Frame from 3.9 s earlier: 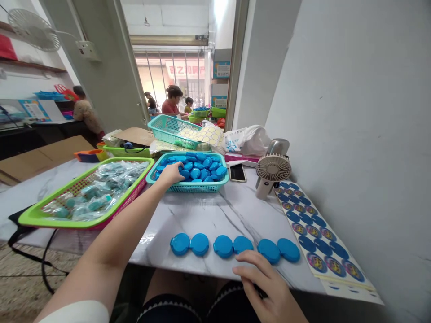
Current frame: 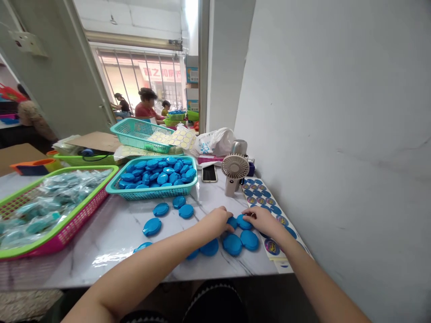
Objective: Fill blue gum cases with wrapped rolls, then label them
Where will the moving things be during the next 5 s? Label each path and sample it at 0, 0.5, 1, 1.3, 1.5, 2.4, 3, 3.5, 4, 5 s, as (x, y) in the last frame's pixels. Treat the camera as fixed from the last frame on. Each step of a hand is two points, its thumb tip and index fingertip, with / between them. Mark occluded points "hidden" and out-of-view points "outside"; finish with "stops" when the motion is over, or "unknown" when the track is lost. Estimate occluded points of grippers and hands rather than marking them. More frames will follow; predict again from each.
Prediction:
blue hinged gum case: (182, 206) (182, 208) (197, 223) (200, 227) stops
blue hinged gum case: (157, 218) (157, 218) (157, 218) (153, 218) (151, 218) (158, 231) stops
left hand: (234, 227)/(232, 219) (183, 202)/(183, 197) (194, 226)/(196, 221) (175, 217)/(181, 211) (154, 214)/(157, 213) (146, 235)/(157, 229) (149, 257)/(163, 245) (157, 261)/(168, 249) (151, 234)/(158, 226) (132, 244)/(137, 234)
right hand: (241, 215)/(241, 212) (183, 217)/(182, 209) (200, 222)/(200, 215) (195, 218)/(195, 212) (170, 216)/(169, 208) (160, 234)/(161, 230) (162, 258)/(159, 251) (168, 259)/(166, 252) (167, 235)/(165, 232) (276, 232)/(284, 231)

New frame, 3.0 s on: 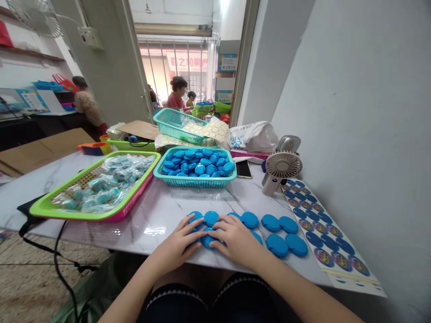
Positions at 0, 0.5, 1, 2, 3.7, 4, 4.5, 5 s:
sheet of round stickers: (318, 229) (318, 229) (318, 229) (317, 224) (345, 298) outside (252, 292) (239, 297)
left hand: (197, 241)/(208, 232) (202, 245)/(212, 237) (194, 219)/(199, 214) (182, 226)/(183, 218) (346, 301)/(341, 283) outside/(319, 318) (260, 311)/(261, 315) outside/(245, 314)
right hand: (210, 244)/(206, 237) (215, 246)/(211, 240) (212, 224)/(209, 220) (330, 242)/(338, 243) unknown

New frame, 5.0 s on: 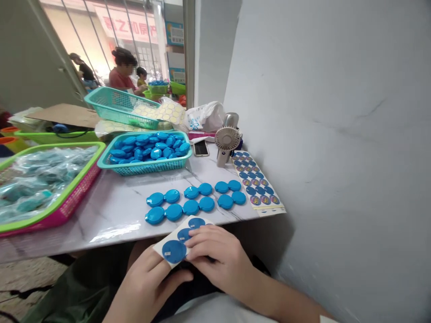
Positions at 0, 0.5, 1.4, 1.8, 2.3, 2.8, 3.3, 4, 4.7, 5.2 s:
sheet of round stickers: (183, 240) (173, 241) (143, 256) (148, 237) (149, 252) (148, 245) (147, 242) (147, 243) (153, 233) (166, 226)
round colorful label sticker: hidden hidden (168, 210) (170, 203) (156, 206) (155, 212) (156, 215) (157, 216) (155, 212) (155, 212)
left hand: (185, 269)/(188, 250) (161, 259)/(168, 261) (123, 253)/(135, 266) (122, 247)/(126, 253) (142, 220)/(146, 216) (146, 219)/(149, 216) (147, 220)/(148, 216) (147, 219)/(149, 216) (141, 220)/(149, 215) (154, 214)/(161, 211)
right hand: (189, 252)/(186, 263) (178, 253)/(169, 257) (156, 273)/(154, 225) (164, 241)/(154, 218) (160, 219)/(158, 209) (151, 206)/(158, 209) (153, 209)/(159, 208) (155, 211)/(161, 205) (159, 230)/(155, 232) (174, 223)/(169, 230)

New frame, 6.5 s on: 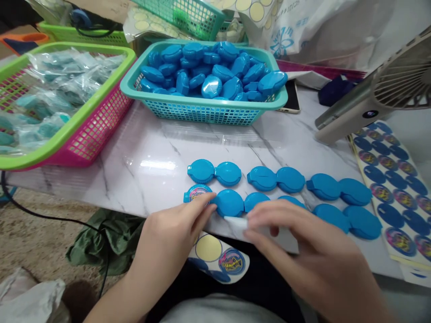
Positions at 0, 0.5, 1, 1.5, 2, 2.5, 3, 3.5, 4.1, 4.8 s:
sheet of round stickers: (219, 258) (217, 262) (215, 263) (215, 262) (227, 264) (242, 255) (247, 267) (247, 269) (251, 265) hidden
round colorful label sticker: (236, 223) (228, 202) stops
round colorful label sticker: (232, 262) (228, 268) (225, 267) (225, 266) (247, 265) (261, 265) (262, 208) (260, 208) stops
left hand: (212, 208)/(211, 197) (213, 206)/(211, 201) (201, 209)/(210, 200) (205, 209)/(207, 203) (212, 212)/(214, 199) (237, 209)/(231, 205) (236, 210)/(236, 202) (229, 210)/(238, 203) (238, 205)/(239, 188) unknown
right hand: (252, 229)/(247, 235) (230, 196)/(233, 196) (229, 198)/(230, 198) (230, 197)/(234, 195) (254, 259)/(248, 257) (291, 261)/(274, 277) (266, 201)/(267, 202) (264, 200)/(265, 202) (285, 252)/(306, 239) unknown

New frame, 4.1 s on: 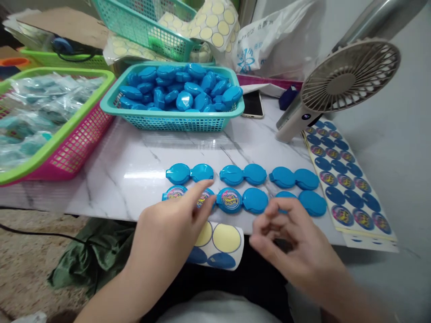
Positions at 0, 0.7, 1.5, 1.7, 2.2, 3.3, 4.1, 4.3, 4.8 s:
sheet of round stickers: (215, 245) outside (250, 265) (249, 250) (250, 250) (267, 246) (277, 254) stops
round colorful label sticker: hidden outside (303, 258) (271, 202) (259, 202) (266, 199) stops
round colorful label sticker: hidden hidden hidden hidden hidden (266, 243) (292, 204) stops
left hand: (206, 197)/(207, 183) outside (246, 213)/(241, 202) (237, 211)/(237, 200) (233, 206)/(236, 200) (250, 209)/(263, 193) (264, 204)/(263, 203) (263, 204)/(263, 205) (267, 206)/(263, 207)
right hand: (242, 231)/(259, 218) outside (315, 244)/(311, 263) (271, 200)/(273, 199) (257, 195)/(259, 194) (286, 244)/(275, 251) (291, 197)/(296, 199) (291, 198)/(296, 201) (290, 198)/(308, 190)

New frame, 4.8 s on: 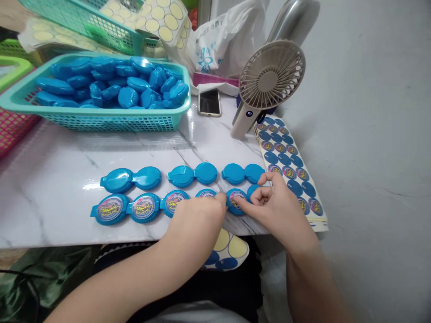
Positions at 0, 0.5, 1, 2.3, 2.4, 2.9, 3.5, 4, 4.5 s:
sheet of round stickers: (226, 251) (211, 257) (199, 258) (250, 255) (250, 254) (246, 263) (186, 293) (165, 301) (171, 294)
round colorful label sticker: hidden hidden (201, 288) (263, 195) (261, 196) (265, 202) hidden hidden hidden
left hand: (217, 206)/(216, 207) (209, 189)/(212, 172) (220, 199)/(218, 181) (245, 198)/(241, 199) (245, 199)/(241, 200) (240, 185)/(238, 170) (133, 293)/(123, 268) outside outside/(128, 319)
right hand: (236, 195)/(253, 185) (205, 241)/(200, 243) (233, 260)/(225, 289) (259, 189)/(269, 192) (257, 189)/(269, 191) (260, 267)/(259, 241) (211, 232)/(219, 217) (174, 233)/(184, 216) (181, 232)/(191, 217)

